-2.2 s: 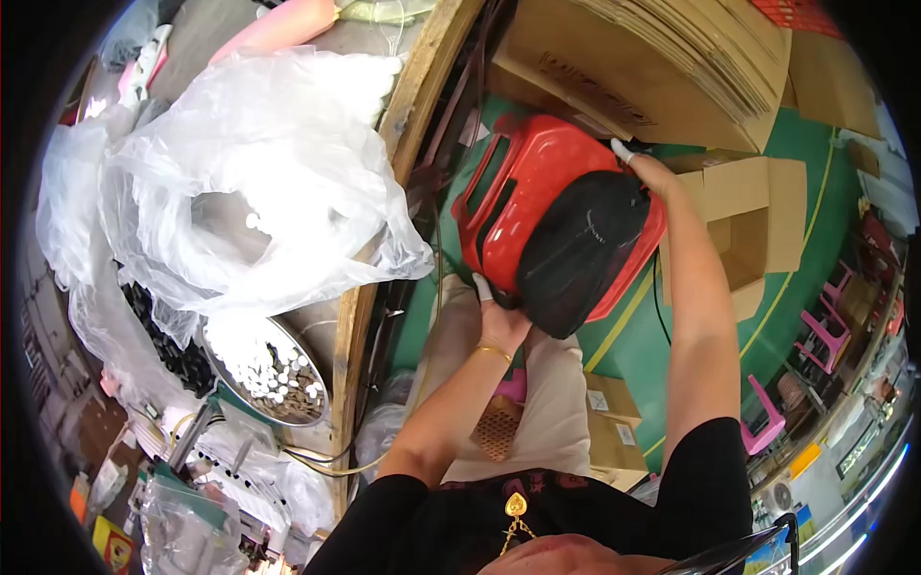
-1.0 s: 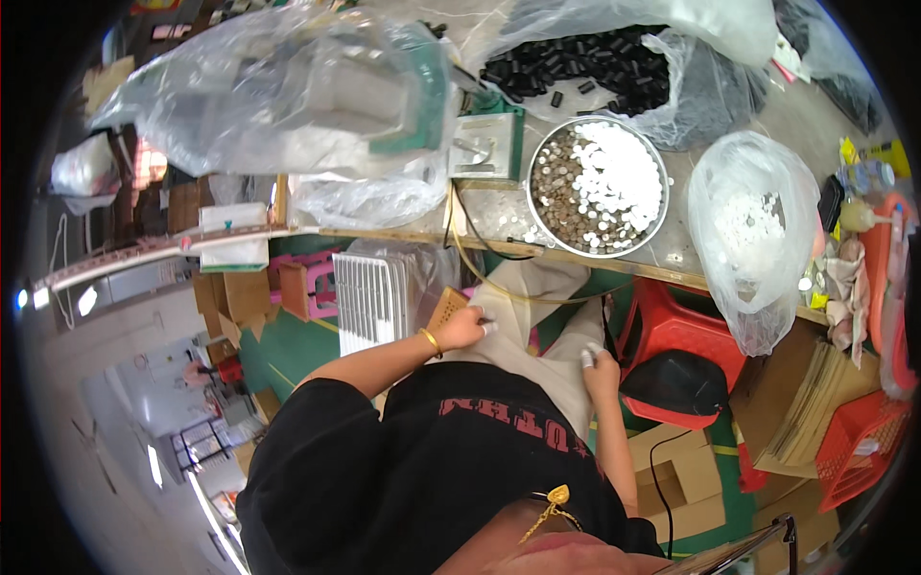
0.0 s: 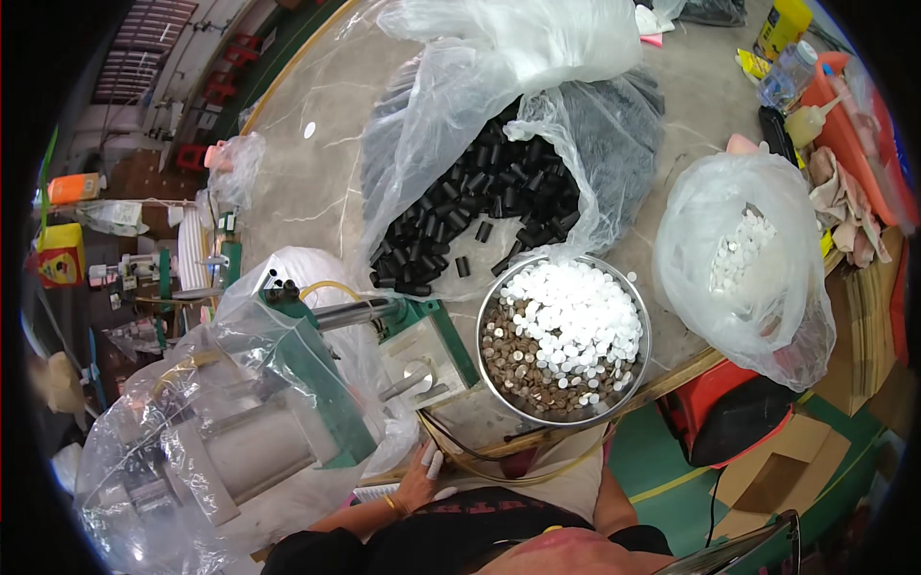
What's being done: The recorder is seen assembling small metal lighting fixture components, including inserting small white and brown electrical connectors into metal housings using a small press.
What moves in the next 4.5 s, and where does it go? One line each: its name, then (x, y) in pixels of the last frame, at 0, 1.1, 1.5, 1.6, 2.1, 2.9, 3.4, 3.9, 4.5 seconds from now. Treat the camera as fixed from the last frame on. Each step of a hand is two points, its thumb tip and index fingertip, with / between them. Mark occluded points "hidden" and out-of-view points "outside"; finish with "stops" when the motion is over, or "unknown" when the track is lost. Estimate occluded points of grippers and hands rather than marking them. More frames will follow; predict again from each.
large clear plastic bag of black sleeves: (497, 165) (511, 112) (505, 106) (511, 127) (491, 129) (477, 132) (491, 159) (478, 195) (442, 333)
left hand: (455, 490)/(441, 451) (468, 83)/(442, 72) (420, 169)/(414, 109) (441, 248)/(446, 178) (486, 141)/(407, 98) (384, 153)/(384, 149) (302, 108)/(295, 89) (492, 335)/(401, 299) (310, 428)/(320, 417)
right hand: (578, 435)/(578, 441) (601, 416)/(589, 400) (511, 101)/(556, 42) (485, 80)/(522, 18) (475, 61)/(472, 32) (526, 16)/(510, 7) unknown

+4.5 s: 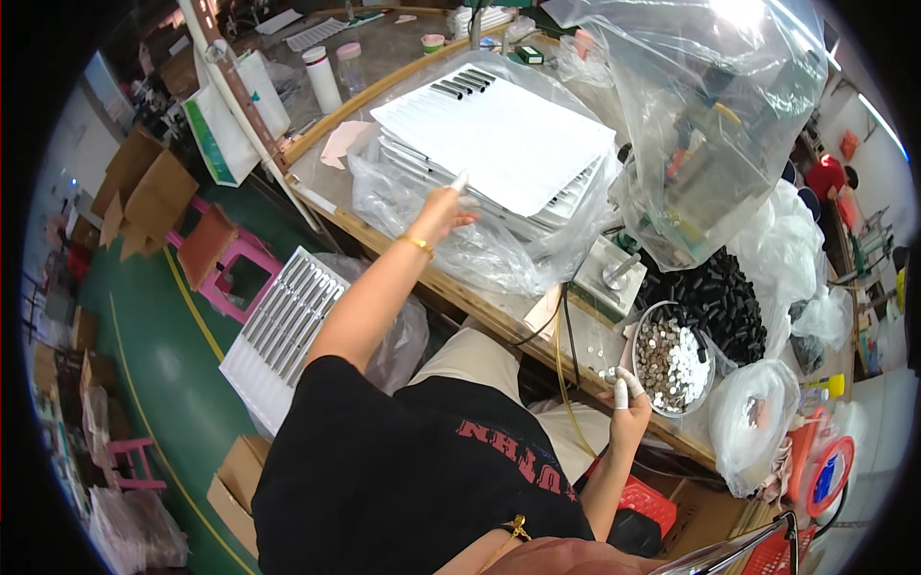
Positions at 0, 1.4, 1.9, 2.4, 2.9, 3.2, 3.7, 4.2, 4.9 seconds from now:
small black plastic sleeve: hidden hidden (689, 311) (632, 307) (624, 308) (641, 303) (655, 272) (636, 264) (636, 264)
left hand: (466, 177)/(464, 186) (481, 215)/(481, 192) (533, 308)/(540, 286) (600, 285)/(603, 270) (604, 319)/(614, 298) (575, 263)/(581, 259) (587, 306)/(588, 289) (567, 307)/(574, 288) (573, 309)/(580, 293)
right hand: (619, 381)/(619, 370) (685, 317)/(686, 313) (676, 316)/(687, 308) (622, 322)/(632, 310) (607, 326)/(621, 304) (619, 314)/(632, 301) (630, 261)/(638, 258) (674, 354)/(678, 353) (671, 373)/(674, 360)

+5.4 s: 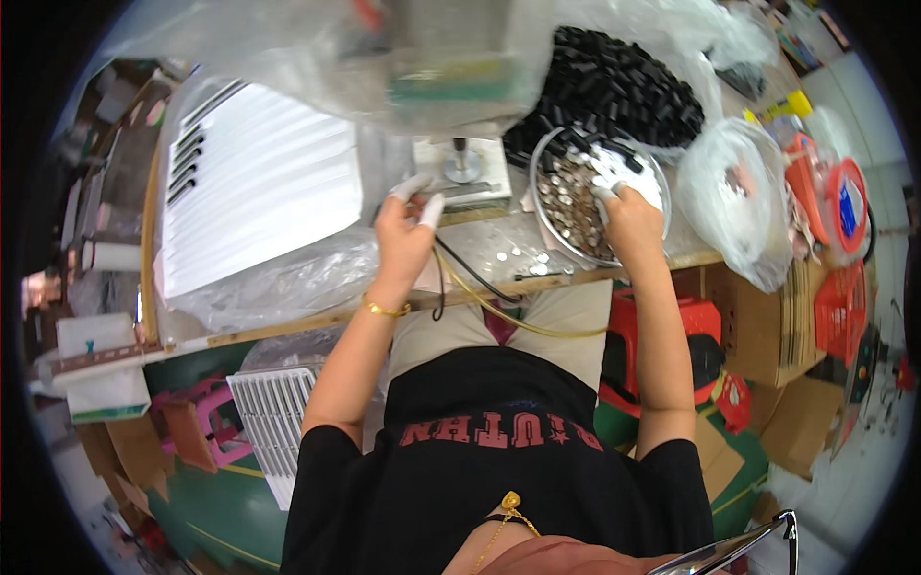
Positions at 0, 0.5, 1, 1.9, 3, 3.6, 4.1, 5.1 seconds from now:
short chrome tube: (181, 190) (181, 190) (181, 190) (182, 194) (529, 189) (512, 152) (499, 148) (464, 163)
left hand: (440, 199)/(427, 176) (475, 177)/(446, 157) (481, 197)/(455, 164) (199, 191)/(191, 176) (458, 204)/(445, 188) (476, 200)/(453, 170) (482, 208)/(460, 176) (473, 192)/(446, 168)
right hand: (612, 209)/(599, 193) (557, 194)/(555, 181) (499, 174)/(478, 143) (486, 164)/(483, 147) (524, 195)/(529, 172) (537, 138)/(522, 150) (478, 169)/(489, 153) (567, 157)/(564, 140)

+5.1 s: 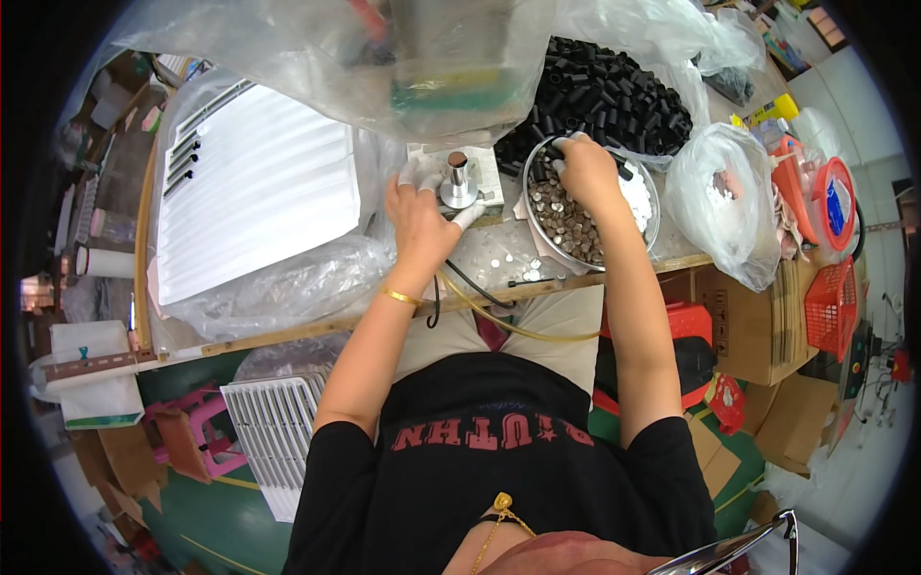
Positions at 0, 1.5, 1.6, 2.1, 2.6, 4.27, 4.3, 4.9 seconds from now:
small black plastic sleeve: (555, 149) (454, 173) stops
short chrome tube: (458, 172) (394, 227) (390, 226) (398, 219) (414, 203) (456, 203) (455, 203) (393, 250)
left hand: (467, 201)/(439, 177) (428, 217)/(412, 196) (424, 217)/(409, 198) (429, 214)/(417, 194) (434, 207)/(420, 192) (472, 210)/(445, 204) (472, 210)/(446, 204) (370, 245)/(372, 217)
right hand: (557, 165)/(554, 149) (585, 203)/(592, 195) (582, 205)/(591, 197) (582, 207)/(590, 196) (586, 206)/(595, 200) (476, 177)/(469, 159) (476, 177)/(469, 160) (529, 187)/(523, 169)

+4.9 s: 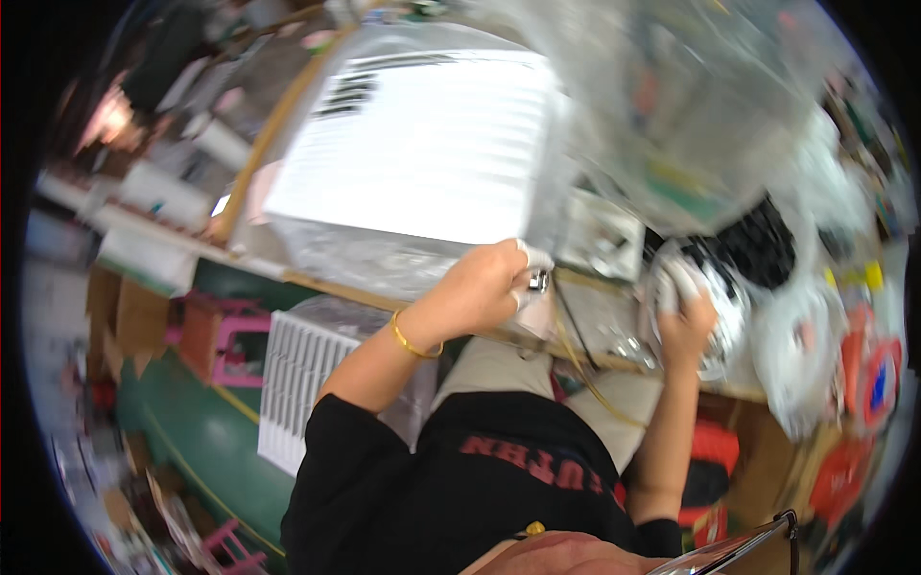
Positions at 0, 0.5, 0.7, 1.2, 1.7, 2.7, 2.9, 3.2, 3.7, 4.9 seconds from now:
short chrome tube: (537, 279) (526, 273) (521, 271) (508, 265) (561, 298) (580, 222) (545, 228) (543, 231) (574, 238) (582, 236)
short chrome tube: (340, 112) (343, 96) (345, 91) (572, 271) (611, 293) (599, 207) (567, 211) (564, 212) (593, 216) (606, 224)
left hand: (519, 265)/(531, 242) (321, 120)/(330, 109) (317, 102)/(323, 91) (548, 258)/(545, 255) (587, 303)/(591, 283) (605, 234)/(601, 214) (588, 236)/(583, 214) (583, 234)/(580, 212) (607, 237)/(600, 223) (607, 247)/(583, 239)
right hand: (666, 278)/(670, 262) (647, 305)/(654, 287) (618, 286)/(631, 265) (593, 263)/(604, 246) (615, 299)/(620, 278) (616, 281)/(624, 264) (614, 269)/(624, 248) (599, 245)/(618, 228) (618, 267)/(636, 251) (715, 311)/(670, 271)

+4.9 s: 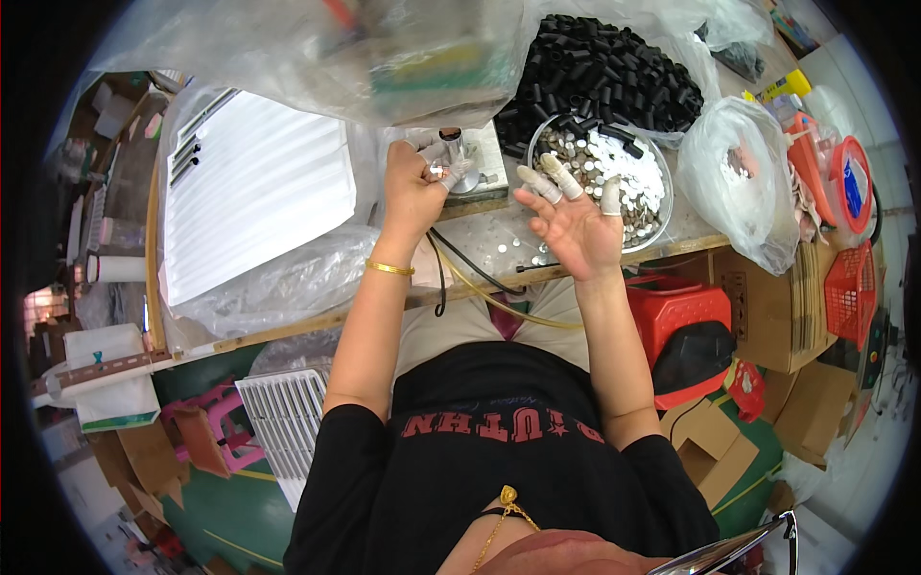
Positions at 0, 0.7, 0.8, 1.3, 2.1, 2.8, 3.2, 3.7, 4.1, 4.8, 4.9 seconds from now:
short chrome tube: (435, 170) (440, 161) (440, 158) (439, 148) (381, 202) (384, 282) (329, 386) hidden hidden hidden hidden
short chrome tube: (452, 145) (460, 141) (461, 141) (461, 139) (402, 171) (396, 274) (325, 382) hidden hidden hidden hidden
left hand: (466, 167)/(438, 172) (462, 163)/(451, 149) (462, 157)/(449, 150) (472, 145)/(438, 157) (379, 165)/(383, 136) (395, 265)/(412, 230) (343, 385)/(339, 388) (353, 440)/(341, 454) (376, 481)/(360, 481) (201, 274)/(173, 269) (188, 232)/(169, 217)
right hand: (619, 177)/(545, 158) (634, 195)/(567, 177) (635, 196)/(568, 178) (636, 202)/(575, 187) (473, 203)/(478, 173) (487, 224)/(488, 198) (520, 221)/(511, 199) (471, 236)/(460, 213) (467, 258)/(457, 233) (483, 174)/(502, 146) (468, 183)/(485, 154)

